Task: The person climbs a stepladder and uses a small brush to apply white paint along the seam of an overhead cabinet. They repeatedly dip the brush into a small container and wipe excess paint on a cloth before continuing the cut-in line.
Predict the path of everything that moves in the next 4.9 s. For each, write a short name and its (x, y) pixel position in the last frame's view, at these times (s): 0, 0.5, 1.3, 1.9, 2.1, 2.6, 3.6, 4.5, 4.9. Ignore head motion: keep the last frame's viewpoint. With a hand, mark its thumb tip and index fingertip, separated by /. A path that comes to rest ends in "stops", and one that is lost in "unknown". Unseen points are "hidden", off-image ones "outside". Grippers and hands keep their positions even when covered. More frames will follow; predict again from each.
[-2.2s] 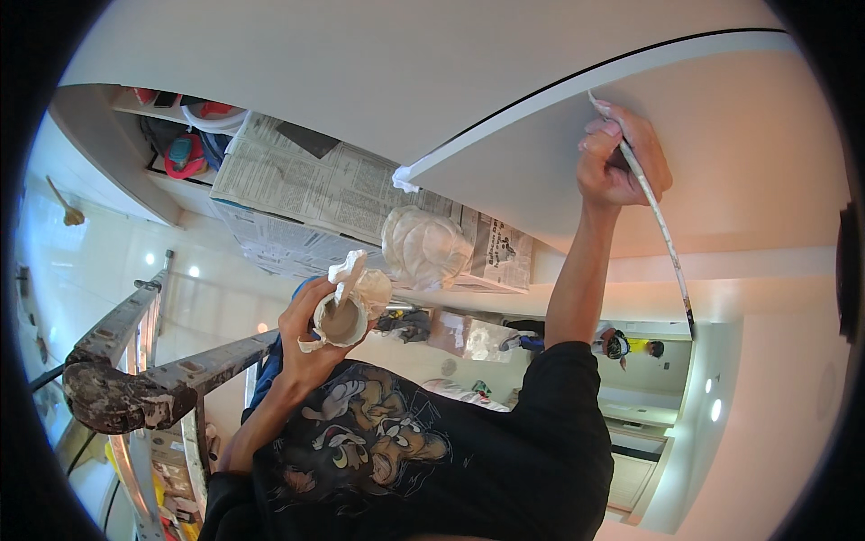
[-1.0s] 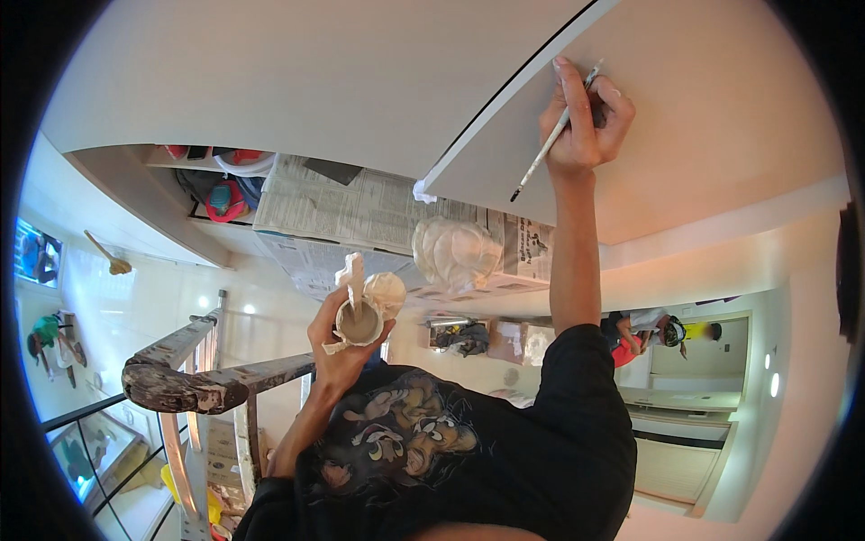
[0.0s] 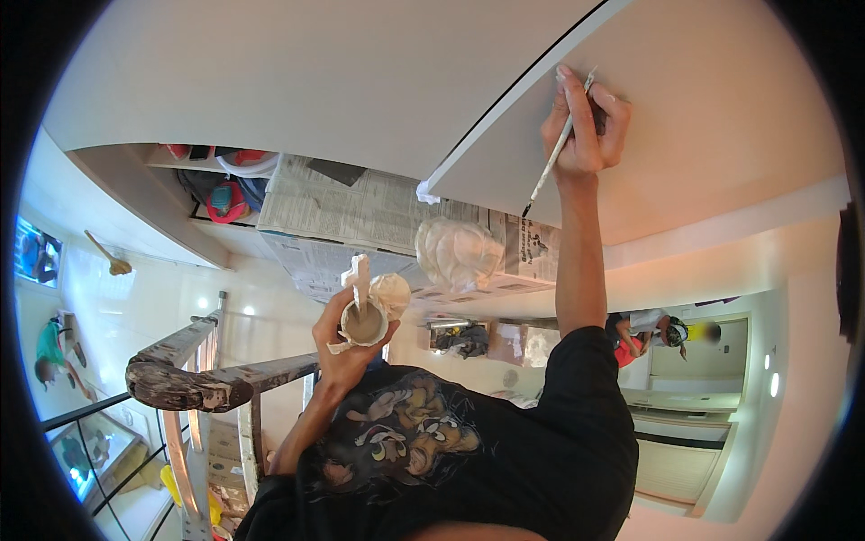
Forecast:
thin paintbrush: (560, 142) (526, 268) (359, 321) (345, 322) (342, 319) (337, 322) (332, 316) stops
small paint container with tape flap: (364, 322) (357, 313) (386, 367) (381, 362) (379, 360) (375, 362) (367, 354) stops
paint-coated stirring stick: (361, 285) (349, 269) (411, 315) (405, 315) (405, 314) (400, 316) (393, 309) stops
left hand: (392, 325)/(366, 288) (395, 320)/(370, 283) (418, 402)/(410, 351) (414, 395)/(404, 347) (412, 392)/(403, 344) (409, 394)/(398, 346) (402, 387)/(389, 339) stops
right hand: (557, 85)/(552, 74) (507, 207)/(520, 211) (418, 334)/(411, 322) (537, 80)/(539, 53) (538, 88)/(536, 61) (555, 73)/(557, 55) (538, 90)/(537, 74) (552, 76)/(554, 63) (552, 83)/(560, 66)

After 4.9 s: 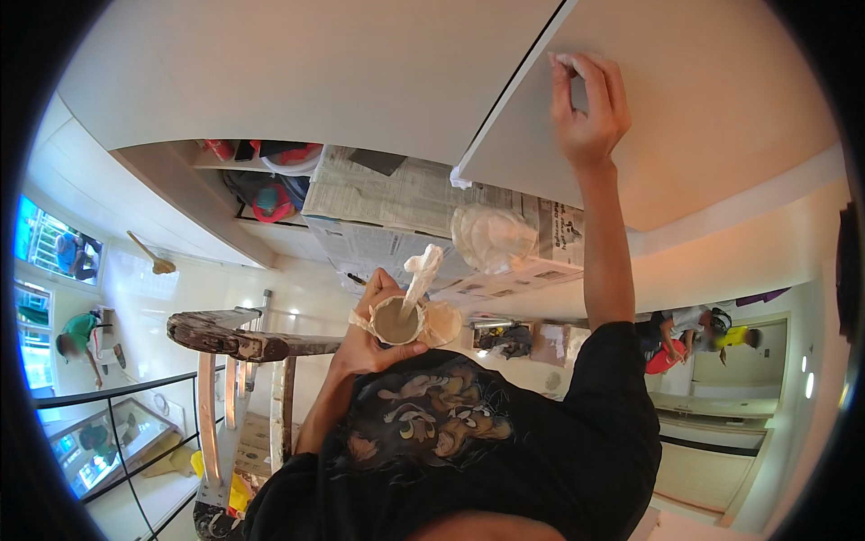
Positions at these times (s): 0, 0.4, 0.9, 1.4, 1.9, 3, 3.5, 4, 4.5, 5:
thin paintbrush: (365, 284) (368, 285) (364, 284) (327, 264) (352, 297) stops
small paint container with tape flap: (396, 321) (400, 322) (398, 323) (361, 297) (372, 324) (379, 332) stops
paint-coated stirring stick: (422, 277) (426, 280) (425, 279) (373, 247) (387, 268) (397, 280) stops
left hand: (427, 352)/(418, 306) (429, 354)/(418, 308) (425, 353)/(414, 308) (393, 329)/(374, 266) (409, 351)/(386, 306) (414, 358)/(390, 322) stops
right hand: (554, 63)/(555, 46) (570, 77)/(534, 44) (554, 102)/(530, 69) (515, 128)/(514, 125) (540, 64)/(540, 47) (550, 53)/(543, 35) (550, 54)/(543, 36) (547, 52)/(544, 34) (540, 62)/(538, 44) (540, 62)/(536, 46)

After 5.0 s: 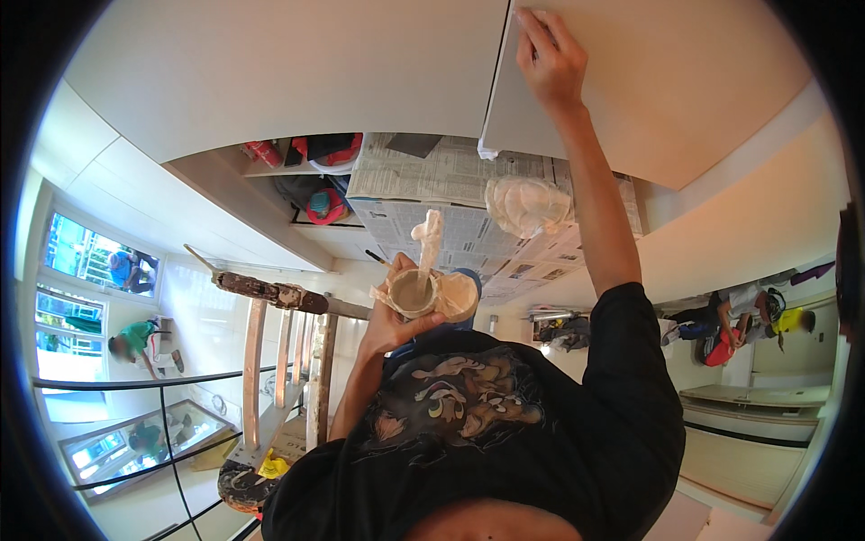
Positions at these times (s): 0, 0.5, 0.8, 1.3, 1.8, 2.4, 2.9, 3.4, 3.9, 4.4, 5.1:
thin paintbrush: (383, 261) (386, 262) (388, 262) (384, 264) (392, 263) (404, 262) (419, 264) (434, 256) (555, 213) (578, 262) (560, 269)
small paint container with tape flap: (412, 292) (414, 291) (416, 292) (413, 292) (399, 278) (422, 290) (435, 292) (445, 292) (439, 266) (473, 275) (479, 285)
paint-coated stirring stick: (428, 245) (431, 244) (433, 245) (430, 247) (413, 227) (451, 236) (467, 240) (477, 238) (460, 218) (487, 225) (499, 235)
left hand: (443, 318)/(426, 280) (443, 320)/(425, 277) (444, 320)/(425, 277) (444, 318)/(427, 285) (431, 303)/(413, 271) (449, 321)/(439, 270) (456, 328)/(447, 267) (469, 328)/(461, 280) (472, 296)/(447, 219) (502, 295)/(481, 248) (499, 302)/(483, 253)
right hand: (526, 29)/(516, 14) (529, 31)/(521, 17) (530, 30)/(522, 16) (521, 53)/(514, 43) (510, 226)/(514, 223) (497, 251)/(499, 253) (479, 288)/(471, 268) (462, 297)/(448, 268) (531, 224)/(530, 220) (529, 261)/(518, 260) (495, 284)/(500, 274)

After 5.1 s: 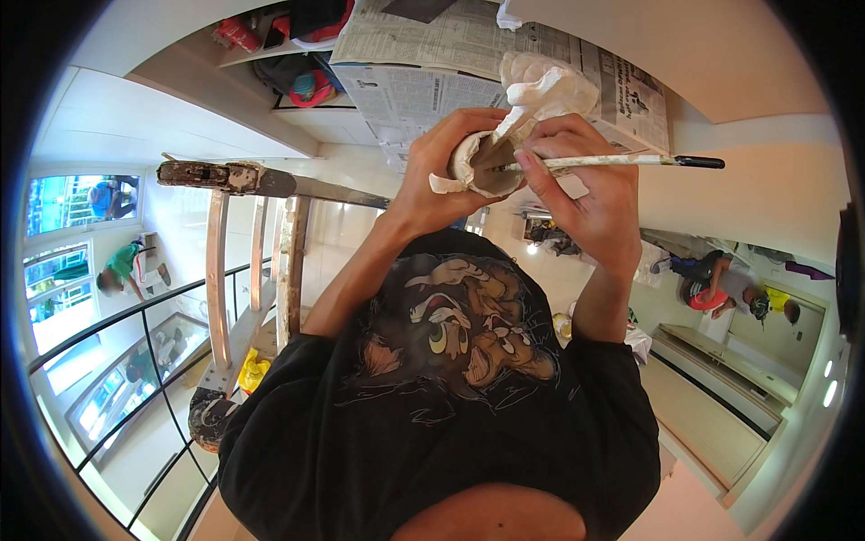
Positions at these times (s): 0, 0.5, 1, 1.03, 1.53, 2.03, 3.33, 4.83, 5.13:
thin paintbrush: (608, 161) (602, 193) (572, 206) (572, 207) (603, 241) (580, 174) (605, 161) (718, 31) hidden
small paint container with tape flap: (492, 165) (467, 162) (463, 168) (461, 167) (487, 168) (486, 163) (481, 173) (451, 140) (444, 136)
paint-coated stirring stick: (524, 107) (486, 102) (546, 156) (547, 157) (561, 153) (519, 150) (479, 99) (439, 82) (428, 84)
left hand: (516, 190)/(502, 125) (500, 191)/(494, 130) (498, 199)/(491, 133) (497, 198)/(489, 132) (511, 198)/(501, 148) (517, 191)/(500, 135) (517, 198)/(504, 133) (490, 159)/(469, 112) (483, 152)/(459, 110)
right hand: (518, 163)/(528, 152) (565, 131)/(578, 94) (537, 179)/(550, 147) (538, 180)/(553, 148) (556, 174)/(572, 144) (542, 158)/(549, 125) (516, 170)/(520, 162) outside unknown

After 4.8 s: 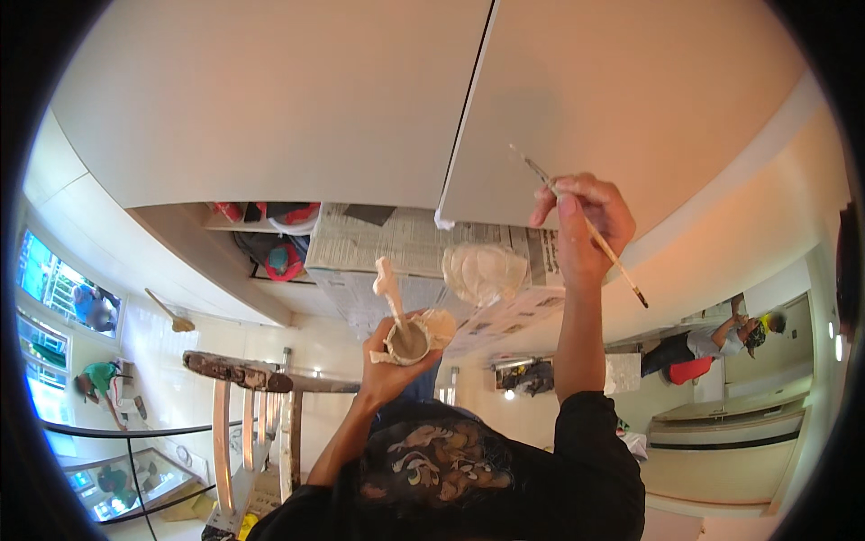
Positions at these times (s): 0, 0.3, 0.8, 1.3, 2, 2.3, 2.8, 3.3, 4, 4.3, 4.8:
thin paintbrush: (584, 223) (596, 127) (611, 58) (597, 55) (600, 56) (598, 53) (600, 57) stops
small paint container with tape flap: (407, 342) (401, 339) (413, 321) (426, 318) (427, 315) (425, 313) (428, 313) stops
paint-coated stirring stick: (392, 295) (384, 296) (396, 281) (411, 279) stops
left hand: (438, 354)/(418, 317) (432, 348)/(411, 315) (443, 330)/(421, 297) (456, 326)/(434, 289) (456, 324)/(434, 290) (455, 323)/(435, 286) stops
right hand: (564, 200)/(559, 184) (555, 89)/(557, 68) (539, 23)/(539, 14) (541, 19)/(541, 7) (544, 22)/(543, 9) (545, 19)/(543, 8) (543, 25)/(541, 13) (541, 27)/(539, 15) (542, 30)/(537, 17) stops

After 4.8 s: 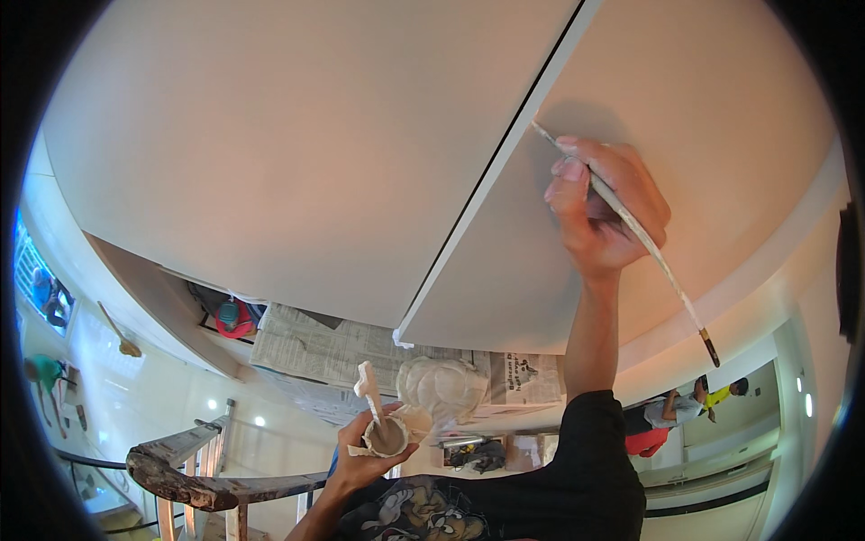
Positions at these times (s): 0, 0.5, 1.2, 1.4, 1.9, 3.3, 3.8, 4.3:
thin paintbrush: (637, 227) (635, 234) (633, 233) (637, 238) (632, 248) (637, 234) (637, 241) (549, 238)
small paint container with tape flap: (387, 437) (389, 436) (390, 438) (391, 439) (390, 441) (387, 444) (381, 447) (355, 472)
paint-coated stirring stick: (370, 394) (375, 393) (376, 396) (377, 397) (376, 398) (372, 400) (364, 404) (336, 421)
left hand: (415, 447)/(396, 409) (418, 449)/(397, 408) (418, 450)/(398, 411) (420, 452)/(399, 411) (420, 451)/(399, 411) (416, 456)/(395, 417) (411, 459)/(391, 420) (391, 486)/(368, 437)
right hand: (565, 162)/(566, 146) (564, 161)/(561, 148) (566, 159)/(561, 143) (561, 161)/(553, 149) (551, 174)/(545, 161) (557, 162)/(554, 148) (546, 165)/(545, 155) (460, 300)/(468, 306)

